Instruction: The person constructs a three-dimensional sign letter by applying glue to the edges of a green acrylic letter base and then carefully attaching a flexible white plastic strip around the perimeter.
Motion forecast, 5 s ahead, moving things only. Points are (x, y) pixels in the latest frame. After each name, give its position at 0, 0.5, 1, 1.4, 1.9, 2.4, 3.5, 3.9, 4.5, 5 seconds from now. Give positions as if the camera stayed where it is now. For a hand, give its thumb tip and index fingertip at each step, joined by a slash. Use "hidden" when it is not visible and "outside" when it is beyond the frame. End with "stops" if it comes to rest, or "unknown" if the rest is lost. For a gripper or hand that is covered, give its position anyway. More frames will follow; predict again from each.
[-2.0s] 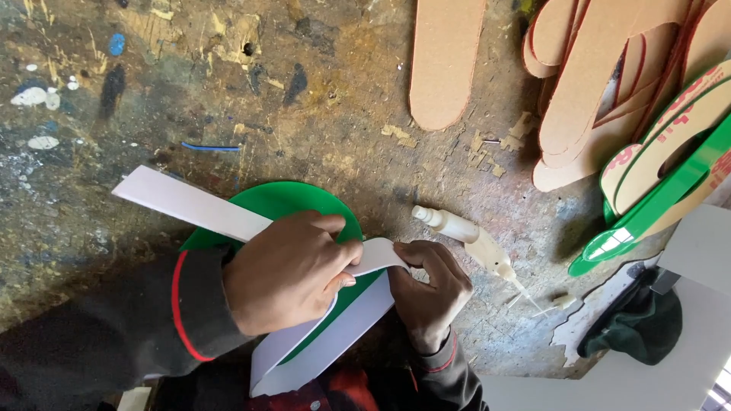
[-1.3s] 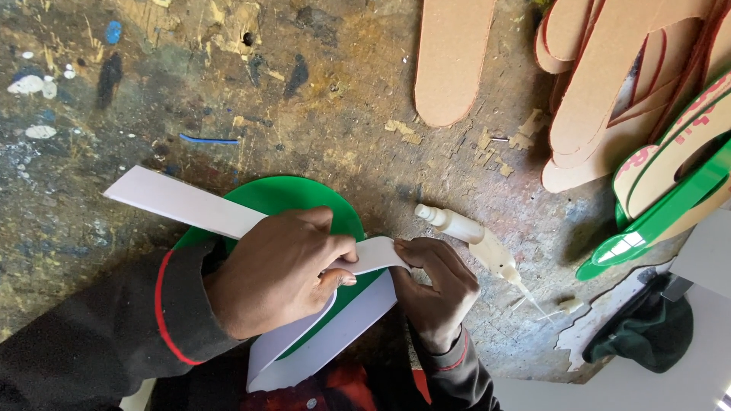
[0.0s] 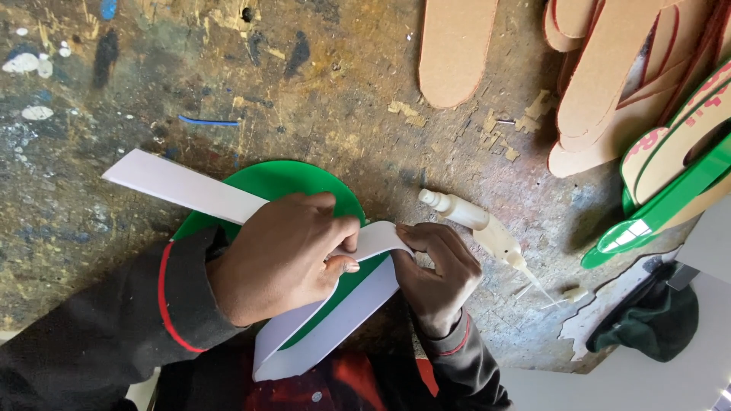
flexible white plastic strip: (375, 240) (373, 239) (377, 237) (374, 238) (375, 238) (373, 239) (380, 260) stops
green acrylic letter base: (295, 182) (291, 181) (296, 181) (294, 183) (292, 181) (291, 181) (313, 202) (323, 210) (311, 209) (316, 208)
glue bottle with long nozzle: (498, 241) (498, 241) (498, 241) (498, 241) (498, 241) (498, 241) (498, 241) (490, 252) (421, 334) (400, 293)
left hand: (350, 264)/(338, 258) (348, 266)/(337, 256) (347, 265)/(332, 256) (352, 270)/(341, 255) (349, 265)/(345, 247) (349, 267)/(345, 243) (355, 279)/(349, 261) (352, 278)/(344, 255) stops
right hand: (398, 229)/(401, 238) (400, 237)/(401, 238) (393, 244)/(403, 234) (399, 226)/(403, 238) (408, 236)/(405, 238) (397, 228)/(400, 238) (454, 292)/(463, 288) (501, 277)/(520, 264) (415, 363)/(444, 351) (398, 312)/(423, 308)

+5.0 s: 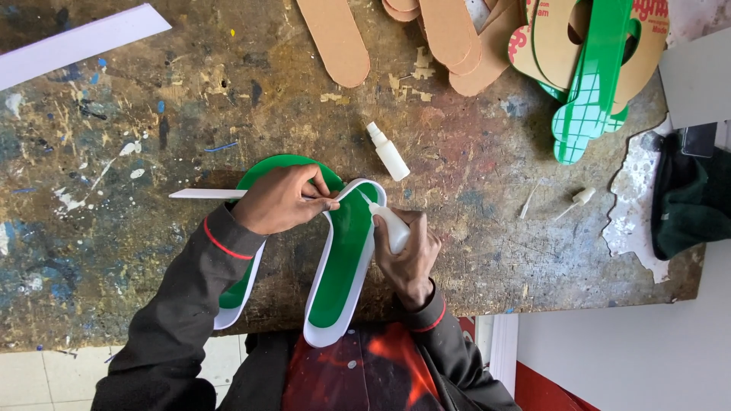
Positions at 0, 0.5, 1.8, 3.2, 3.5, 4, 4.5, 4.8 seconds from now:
green acrylic letter base: (288, 162) (288, 162) (289, 161) (300, 163) (303, 161) (288, 174) stops
glue bottle with long nozzle: (393, 228) (393, 227) (390, 229) (509, 153) stops
right hand: (374, 219)/(395, 212) (377, 218)/(397, 213) (372, 221)/(396, 215) (384, 204)/(381, 201) (382, 195)/(382, 198) (383, 195)/(380, 192) (378, 194)/(375, 189) (368, 182)/(376, 188)

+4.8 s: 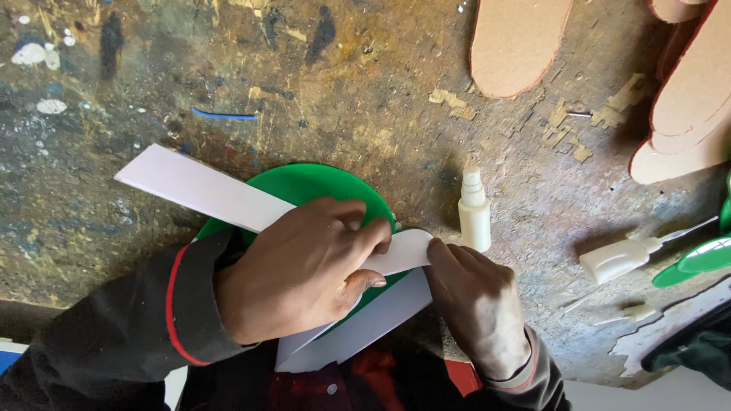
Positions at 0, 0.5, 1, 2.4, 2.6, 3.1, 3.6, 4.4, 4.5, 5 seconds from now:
flexible white plastic strip: (400, 251) (399, 252) (402, 262) (359, 268) (357, 276) (358, 286) (356, 285) (395, 305) (396, 313) (356, 297)
green acrylic letter base: (316, 184) (316, 184) (325, 193) (375, 288) (373, 297) (374, 306) (373, 304) (376, 330) (379, 337) (368, 315)
left hand: (379, 282)/(369, 255) (373, 279)/(365, 261) (371, 288)/(361, 280) (376, 273)/(373, 245) (375, 288)/(373, 253) (372, 292)/(367, 258) (376, 292)/(370, 254) (373, 301)/(374, 270) (375, 304)/(375, 270) (379, 293)/(379, 256)
right hand: (432, 252)/(442, 274) (433, 251)/(434, 267) (437, 256)/(421, 248) (412, 262)/(414, 242) (413, 268)/(416, 257) (410, 272)/(417, 267) (408, 273)/(413, 267) (432, 362)/(440, 325) (434, 375)/(449, 348) (414, 260)/(475, 243)

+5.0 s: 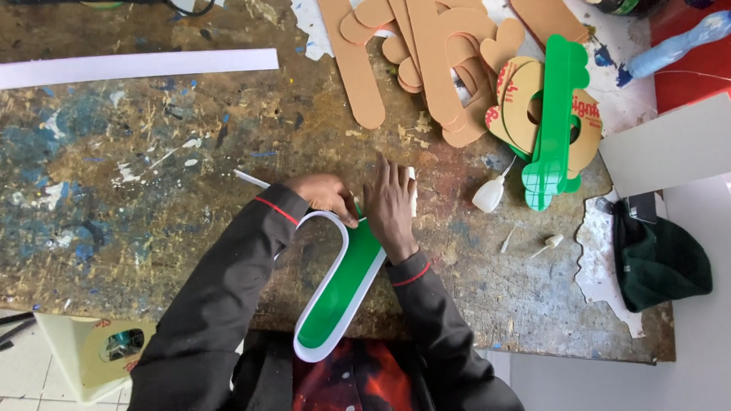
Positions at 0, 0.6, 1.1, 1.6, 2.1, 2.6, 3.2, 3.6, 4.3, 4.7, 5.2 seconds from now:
flexible white plastic strip: (346, 237) (348, 234) (344, 230) (266, 183) (256, 178) (349, 240) (364, 229) (368, 226) (369, 218) stops
green acrylic letter base: (359, 253) (361, 248) (361, 244) (355, 275) (360, 261) (365, 248) (366, 253) (368, 247) (318, 192) stops
black corded hair straightener: outside outside outside outside outside (344, 18) (487, 202) (473, 177) (415, 152) (414, 196) (419, 208)
left hand: (358, 226)/(354, 217) (357, 225)/(354, 215) (353, 221)/(354, 209) (333, 209)/(329, 199) (336, 206)/(338, 196) (355, 231)/(354, 224) (356, 234)/(353, 228) (358, 237)/(357, 233) (355, 227)/(354, 229) (362, 228)/(359, 230) (362, 230)/(354, 230)
right hand: (365, 187)/(380, 153) (368, 185)/(373, 178) (301, 106)/(308, 105) outside/(175, 1) outside outside (479, 181)/(502, 148) (464, 202)/(475, 180) (437, 170)/(461, 172) (425, 223)/(433, 198) (419, 226)/(443, 208)

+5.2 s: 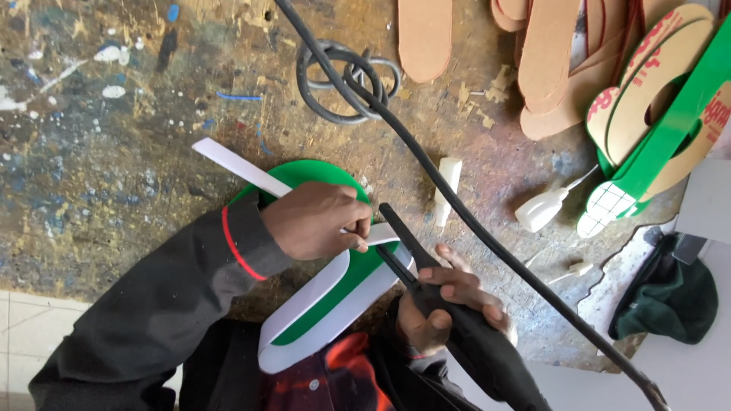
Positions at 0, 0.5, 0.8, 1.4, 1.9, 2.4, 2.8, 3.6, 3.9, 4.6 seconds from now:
green acrylic letter base: (315, 174) (314, 173) (312, 174) (306, 174) (299, 176) (286, 187) (289, 185) stops
black corded hair straightener: (457, 314) (450, 297) (450, 312) (437, 315) (438, 306) (419, 313) (417, 311) (419, 305) stops
left hand: (363, 246)/(353, 240) (367, 244)/(354, 229) (364, 251)/(354, 237) (358, 245)/(354, 241) (361, 242)/(357, 242) (356, 260)/(352, 240) (369, 253)/(352, 234) stops
right hand: (446, 318)/(490, 311) (447, 303)/(490, 298) (444, 335)/(485, 314) (414, 310)/(465, 290) (413, 296)/(464, 277) (403, 311)/(454, 289) (395, 307)/(445, 281) (397, 305)/(446, 276) (393, 305)/(439, 276) (397, 298)/(451, 274)

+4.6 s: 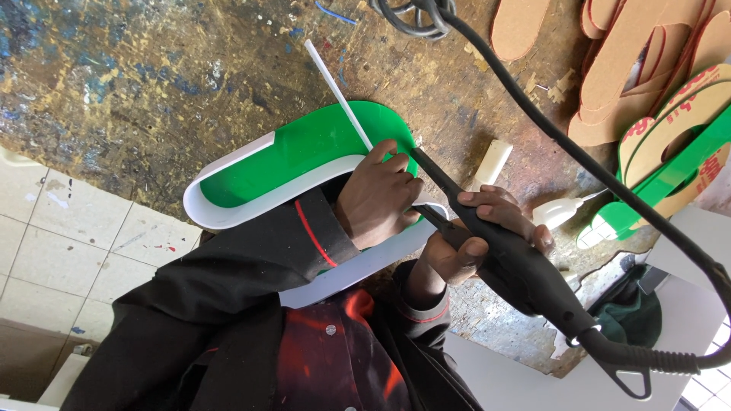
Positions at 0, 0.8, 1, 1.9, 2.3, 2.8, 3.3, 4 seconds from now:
flexible white plastic strip: (434, 208) (427, 200) (427, 200) (417, 205) (417, 202) (418, 211) stops
green acrylic letter base: (365, 126) (374, 126) (376, 121) (383, 134) (381, 132) (374, 132) (370, 132) (367, 133)
black corded hair straightener: (505, 253) (507, 252) (508, 250) (655, 164) (549, 308) (491, 288) (486, 275) (482, 274)
left hand: (417, 211)/(407, 195) (409, 196)/(410, 192) (409, 197)/(410, 193) (399, 203)/(403, 202) (400, 202)/(402, 200) (402, 207)/(402, 206) (404, 200)/(404, 205) (398, 199)/(400, 210)
right hand: (481, 246)/(546, 230) (482, 243)/(553, 227) (484, 247)/(552, 231) (702, 139)/(679, 137) (543, 300)/(598, 284) (470, 290)/(543, 281) (467, 285)/(537, 270) (464, 287)/(535, 266)

